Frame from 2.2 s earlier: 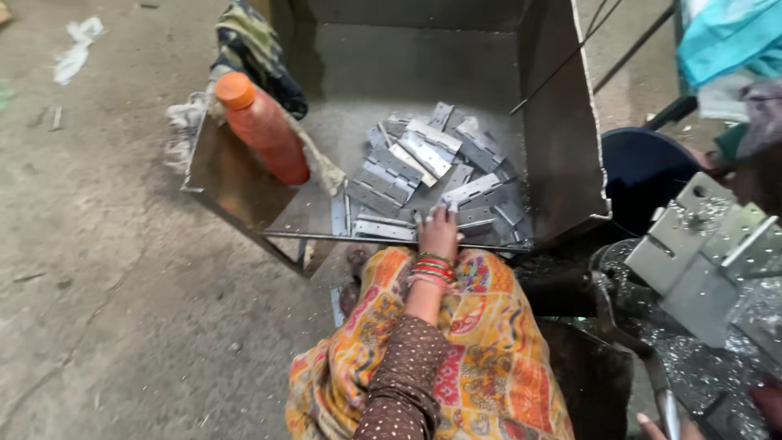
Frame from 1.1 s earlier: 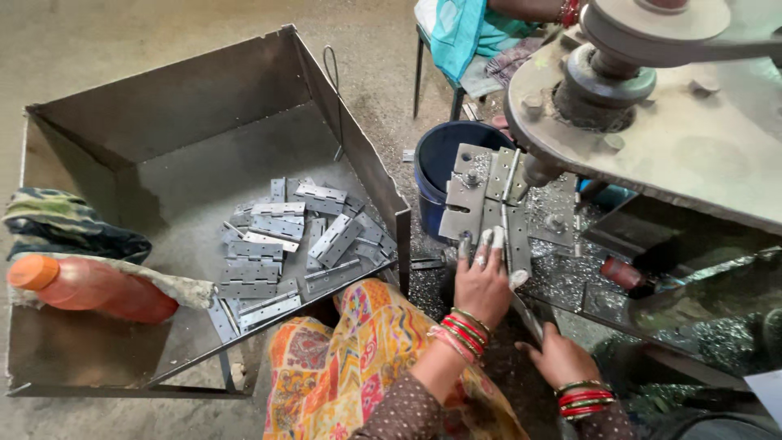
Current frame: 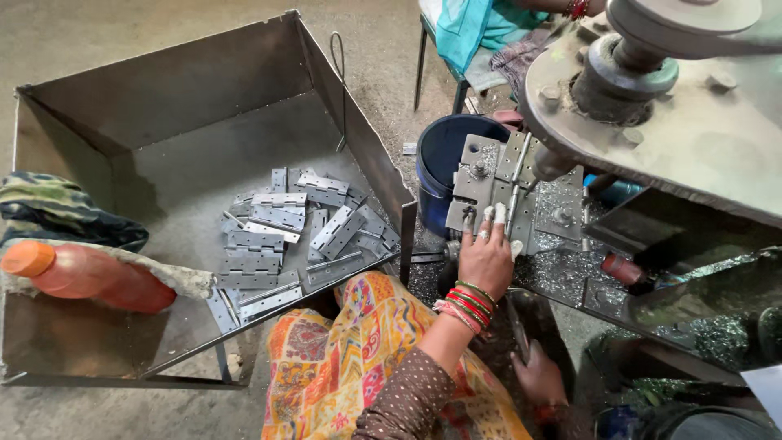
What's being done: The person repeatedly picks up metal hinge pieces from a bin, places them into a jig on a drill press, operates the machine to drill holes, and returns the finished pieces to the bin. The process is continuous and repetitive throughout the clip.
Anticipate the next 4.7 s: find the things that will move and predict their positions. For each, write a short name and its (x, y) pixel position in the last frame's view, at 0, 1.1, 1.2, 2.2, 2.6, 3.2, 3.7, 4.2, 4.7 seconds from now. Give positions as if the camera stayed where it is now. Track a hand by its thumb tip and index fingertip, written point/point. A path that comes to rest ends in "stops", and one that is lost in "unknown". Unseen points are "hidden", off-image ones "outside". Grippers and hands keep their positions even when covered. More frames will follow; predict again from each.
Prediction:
steel hinge: (513, 213) (517, 170) (518, 165) (504, 134) (503, 123) (503, 112) (503, 129) (494, 112) (480, 133)
metal drill press lever: (520, 337) (524, 305) (531, 290) (520, 261) (519, 258) (519, 253) (524, 228) (520, 222) (518, 221)
left hand: (506, 246)/(501, 236) (512, 203)/(505, 188) (510, 200)/(506, 191) (496, 168)/(491, 162) (489, 171)/(490, 168) (492, 144)/(491, 144) (503, 166)/(499, 165) (509, 122)/(508, 117) (492, 157)/(472, 142)
right hand: (509, 347)/(526, 342) (514, 319)/(532, 314) (525, 313)/(546, 312) (513, 281)/(538, 281) (509, 277)/(532, 275) (511, 269)/(533, 267) (516, 239)/(535, 238) (509, 235)/(533, 236) (507, 231)/(529, 235)

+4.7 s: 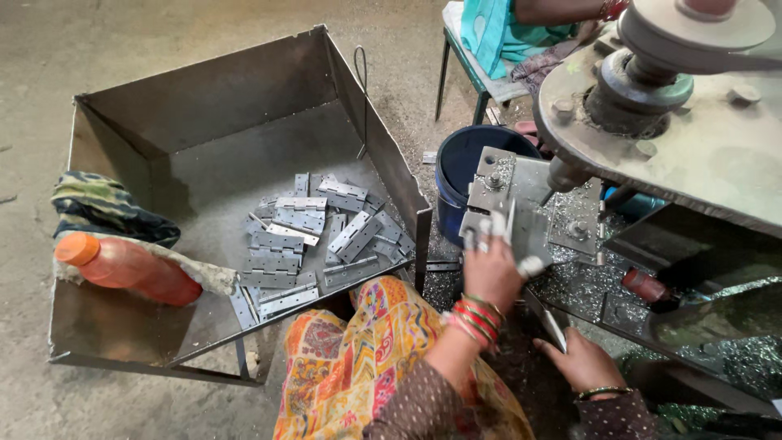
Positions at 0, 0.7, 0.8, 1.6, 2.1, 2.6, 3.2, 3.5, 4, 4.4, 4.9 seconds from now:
steel hinge: (510, 229) (527, 219) (527, 219) (528, 205) (530, 187) (534, 181) (543, 167) (547, 154) (545, 147) stops
steel hinge: (356, 236) (356, 236) (356, 236) (356, 236) (356, 236) (356, 236) (356, 236) (356, 236) (362, 222) (367, 213) (364, 231)
metal drill press lever: (551, 326) (543, 334) (548, 324) (537, 330) (538, 323) (545, 315) (554, 305) (543, 317) (555, 316) (547, 321) (557, 315)
left hand: (523, 261)/(500, 237) (523, 250)/(517, 234) (521, 247)/(515, 233) (524, 236)/(517, 218) (522, 221)/(516, 208) (523, 222)/(519, 207) (531, 209)/(528, 202) (533, 199)/(531, 198) (515, 223)/(512, 203) (382, 231)/(373, 218) (354, 234)/(345, 225)
right hand: (537, 341)/(564, 343) (533, 357)/(559, 356) (540, 349)/(565, 347) (522, 348)/(544, 338) (526, 340)/(550, 330) (530, 333)/(554, 331) (541, 324)/(566, 326) (534, 333)/(557, 327) (539, 329)/(563, 320) (538, 337)/(560, 324) (549, 333)/(569, 330)

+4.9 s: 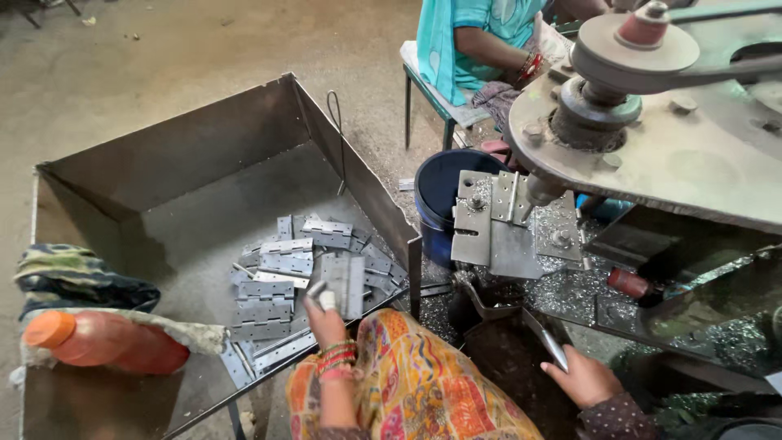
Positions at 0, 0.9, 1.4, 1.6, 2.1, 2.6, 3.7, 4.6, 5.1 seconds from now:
steel hinge: (342, 285) (486, 229) (507, 231) (506, 229) (504, 231) (498, 220) (472, 203) (472, 214) (474, 276)
metal drill press lever: (550, 343) (540, 333) (541, 329) (532, 344) (527, 350) (526, 352) (515, 351) (501, 338) (492, 330)
left hand: (332, 289)/(321, 280) (492, 246)/(466, 221) (518, 257)/(499, 240) (508, 257)/(497, 245) (499, 263)/(493, 248) (499, 247)/(493, 232) (475, 230)/(473, 227) (457, 233)/(458, 221) (462, 294)/(459, 277)
right hand: (545, 364)/(565, 358) (537, 357)/(557, 354) (535, 350)/(558, 344) (526, 363)/(548, 357) (522, 368)/(543, 357) (521, 370)/(541, 363) (511, 377)/(528, 372) (489, 363)/(508, 362) (485, 355)/(506, 354)

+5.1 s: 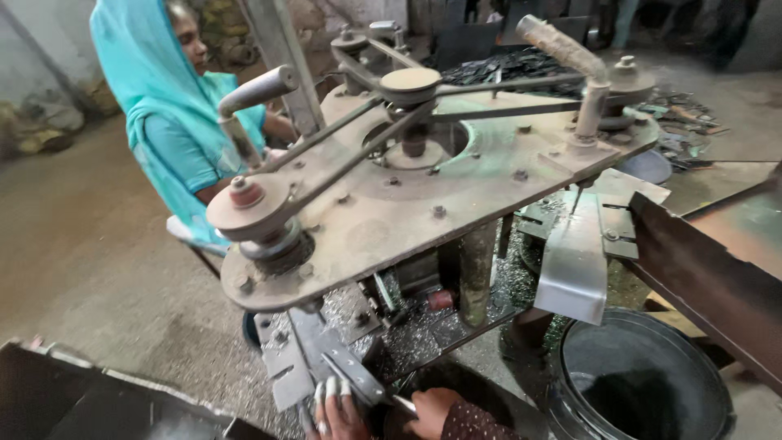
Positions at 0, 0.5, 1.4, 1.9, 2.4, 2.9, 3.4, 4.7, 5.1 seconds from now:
steel hinge: (347, 374) (319, 359) (319, 352) (334, 355) (321, 338) (313, 330) (311, 319) (312, 310) (312, 310)
metal drill press lever: (401, 402) (397, 408) (425, 435) (417, 402) (432, 413) (427, 413) (429, 416) (443, 374) (456, 371)
left hand: (353, 395)/(342, 383) (329, 383)/(318, 361) (333, 382)/(322, 371) (350, 382)/(336, 367) (335, 360)/(325, 349) (327, 363)/(320, 354) (330, 348)/(328, 345) outside outside
right hand: (409, 430)/(425, 412) (407, 437)/(425, 422) outside/(441, 433) (431, 428)/(439, 406) (441, 438)/(450, 412) (436, 436)/(443, 404) (433, 435)/(442, 412) (450, 393)/(461, 374) (458, 402)/(467, 385)

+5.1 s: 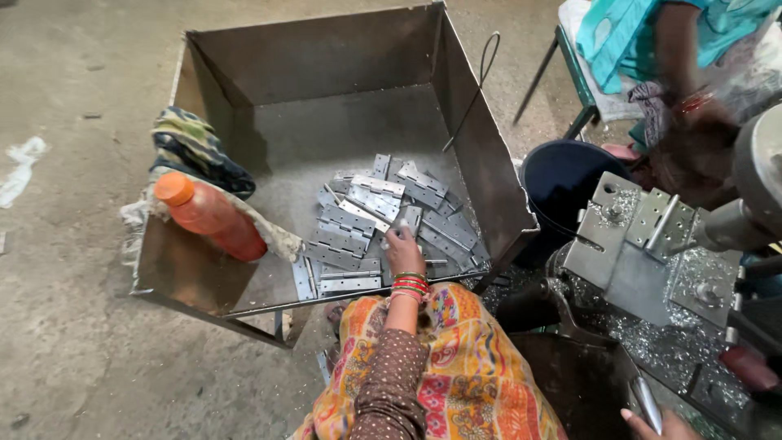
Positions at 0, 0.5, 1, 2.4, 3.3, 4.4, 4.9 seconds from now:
steel hinge: (409, 224) (408, 229) (606, 286) (638, 266) (653, 244) (655, 331) (616, 273)
metal drill press lever: (646, 402) (644, 411) (616, 393) (591, 393) (587, 394) (609, 386) (608, 386)
left hand: (412, 242)/(404, 228) (408, 243)/(399, 240) (590, 319)/(592, 302) (615, 308)/(609, 284) (621, 288)/(617, 282) (624, 343)/(633, 334) (602, 299)/(604, 267)
right hand: (616, 415)/(634, 418) (625, 423)/(642, 425) (599, 409)/(623, 420) (577, 415)/(599, 423) (574, 412)/(601, 411) (595, 404)/(621, 412) (594, 408)/(620, 418)

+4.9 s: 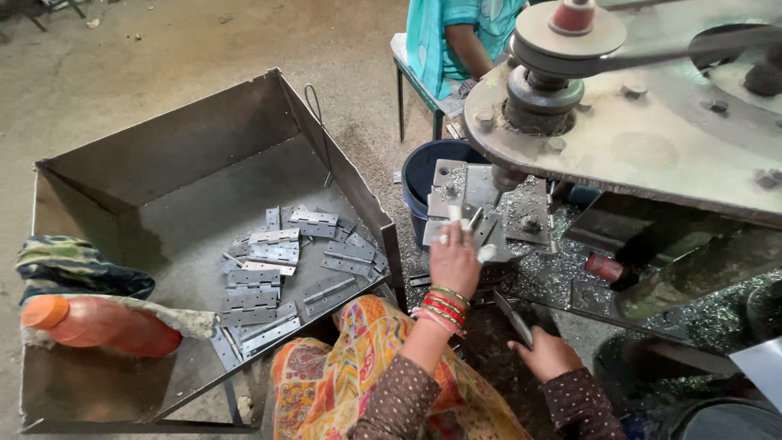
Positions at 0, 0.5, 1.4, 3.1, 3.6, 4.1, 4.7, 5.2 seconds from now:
steel hinge: (474, 227) (484, 222) (481, 212) (486, 188) stops
steel hinge: (253, 279) (253, 279) (253, 279) (230, 286) (233, 293) (377, 246) (470, 245) (483, 239)
metal drill press lever: (517, 321) (515, 334) (520, 329) hidden hidden (528, 337) (520, 334) (521, 330)
left hand: (472, 252)/(465, 226) (484, 248)/(477, 228) (481, 239)/(476, 225) (289, 277)/(261, 266) (257, 285)/(248, 277) (350, 240)/(345, 231) (458, 267)/(451, 247) (486, 271)/(478, 263)
right hand: (511, 344)/(536, 344) (510, 355)/(531, 351) (515, 350)/(537, 346) (502, 321)/(521, 324) unknown

